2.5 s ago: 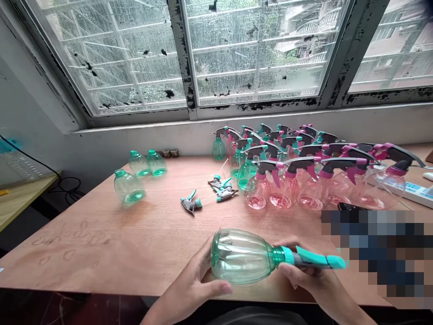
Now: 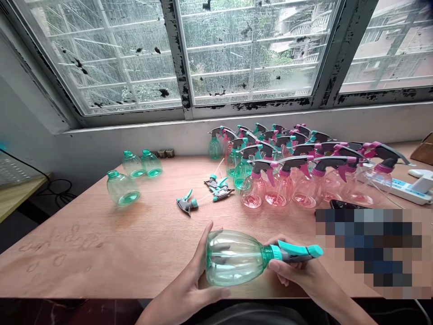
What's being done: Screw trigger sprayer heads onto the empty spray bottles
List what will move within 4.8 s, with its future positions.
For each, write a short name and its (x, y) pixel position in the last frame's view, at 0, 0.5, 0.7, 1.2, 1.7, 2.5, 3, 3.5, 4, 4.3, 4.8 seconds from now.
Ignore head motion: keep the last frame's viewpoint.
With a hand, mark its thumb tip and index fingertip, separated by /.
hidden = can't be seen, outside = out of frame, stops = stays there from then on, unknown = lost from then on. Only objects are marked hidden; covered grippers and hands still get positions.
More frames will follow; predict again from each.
left hand: (226, 289)/(208, 224) (225, 290)/(208, 225) (223, 298)/(208, 227) (218, 283)/(211, 227) (220, 288)/(210, 227) (223, 292)/(209, 227) (226, 298)/(208, 225) (224, 295)/(208, 226) (225, 299)/(209, 225) (225, 297)/(212, 227) (226, 303)/(213, 228)

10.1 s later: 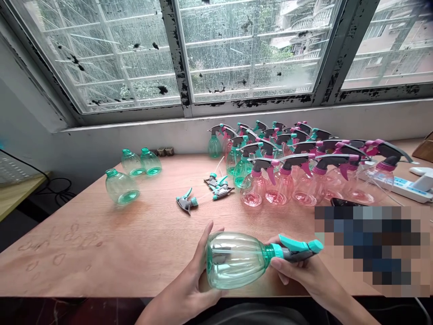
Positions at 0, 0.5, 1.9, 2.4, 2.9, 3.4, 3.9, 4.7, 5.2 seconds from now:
teal and grey trigger sprayer head: (296, 248) (297, 250) (296, 254) (295, 257) (295, 257) (295, 255) stops
left hand: (226, 292)/(211, 225) (227, 289)/(210, 225) (224, 287)/(210, 224) (226, 296)/(209, 225) (224, 296)/(209, 224) (226, 301)/(209, 225) (226, 295)/(210, 224) (222, 290)/(209, 226) (222, 290)/(209, 226)
right hand: (271, 259)/(265, 252) (272, 259)/(266, 255) (270, 263)/(269, 261) (268, 267)/(267, 262) (268, 269)/(267, 262) (268, 265)/(266, 260) (270, 262)/(265, 256) (271, 261)/(268, 261) (270, 260)/(271, 262)

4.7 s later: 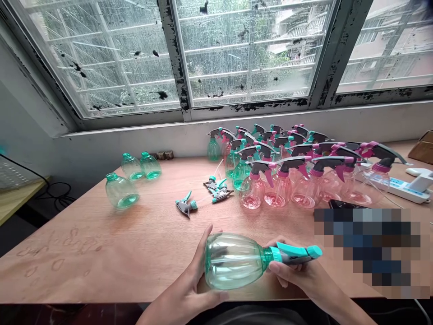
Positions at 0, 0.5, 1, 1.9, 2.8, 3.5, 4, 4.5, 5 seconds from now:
teal and grey trigger sprayer head: (294, 255) (295, 254) (295, 254) (295, 254) (296, 253) (297, 252) (295, 252) (295, 250) (320, 294)
left hand: (222, 293)/(209, 229) (222, 293)/(209, 229) (224, 293)/(210, 229) (216, 284)/(212, 231) (224, 294)/(210, 228) (218, 287)/(211, 231) (221, 291)/(211, 231) (221, 295)/(214, 231) (217, 314)/(212, 233)
right hand: (270, 263)/(268, 263) (270, 262)/(270, 264) (269, 262)/(267, 260) (270, 262)/(272, 267) (271, 262)/(266, 259) (271, 259)/(264, 249) (272, 260)/(273, 274) (272, 259)/(271, 275) (270, 289)/(273, 271)

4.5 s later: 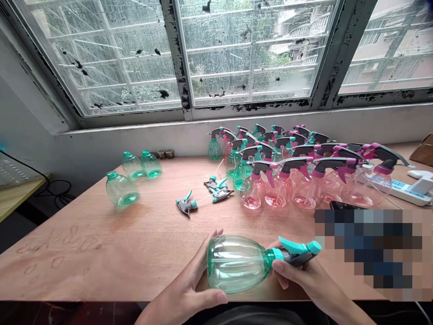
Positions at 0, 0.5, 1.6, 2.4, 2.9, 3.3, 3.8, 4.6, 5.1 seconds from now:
green translucent bottle: (237, 264) (239, 266) (233, 276) (237, 285) (236, 239) (201, 160) (213, 154) (203, 157) (210, 157)
teal and grey trigger sprayer head: (297, 252) (321, 296) (289, 255) (309, 285) (304, 254) (191, 135) (208, 138) (201, 138) (209, 139)
left hand: (221, 295)/(215, 232) (217, 315)/(213, 234) (227, 324)/(220, 253) outside/(228, 254) (218, 250)/(225, 232) (204, 164)/(200, 157) (213, 161)/(209, 158) (189, 158)/(186, 155) unknown
right hand: (273, 261)/(272, 277) (271, 291)/(274, 272) (271, 260)/(268, 276) (273, 274)/(275, 279) (305, 294)/(269, 260) (259, 283)/(250, 269) (258, 290)/(251, 284) (260, 276)/(246, 272) (260, 287)/(249, 281)

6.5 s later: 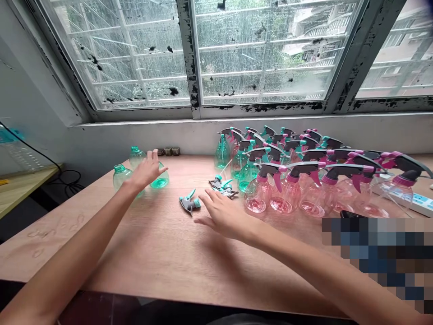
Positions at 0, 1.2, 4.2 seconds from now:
green translucent bottle: (158, 174) (267, 258) (282, 260)
teal and grey trigger sprayer head: (189, 203) (297, 184) (299, 215)
left hand: (166, 165)/(163, 156) (286, 296)/(277, 223) unknown
right hand: (196, 221)/(198, 200) (336, 189)/(303, 168) (306, 235)/(302, 210)

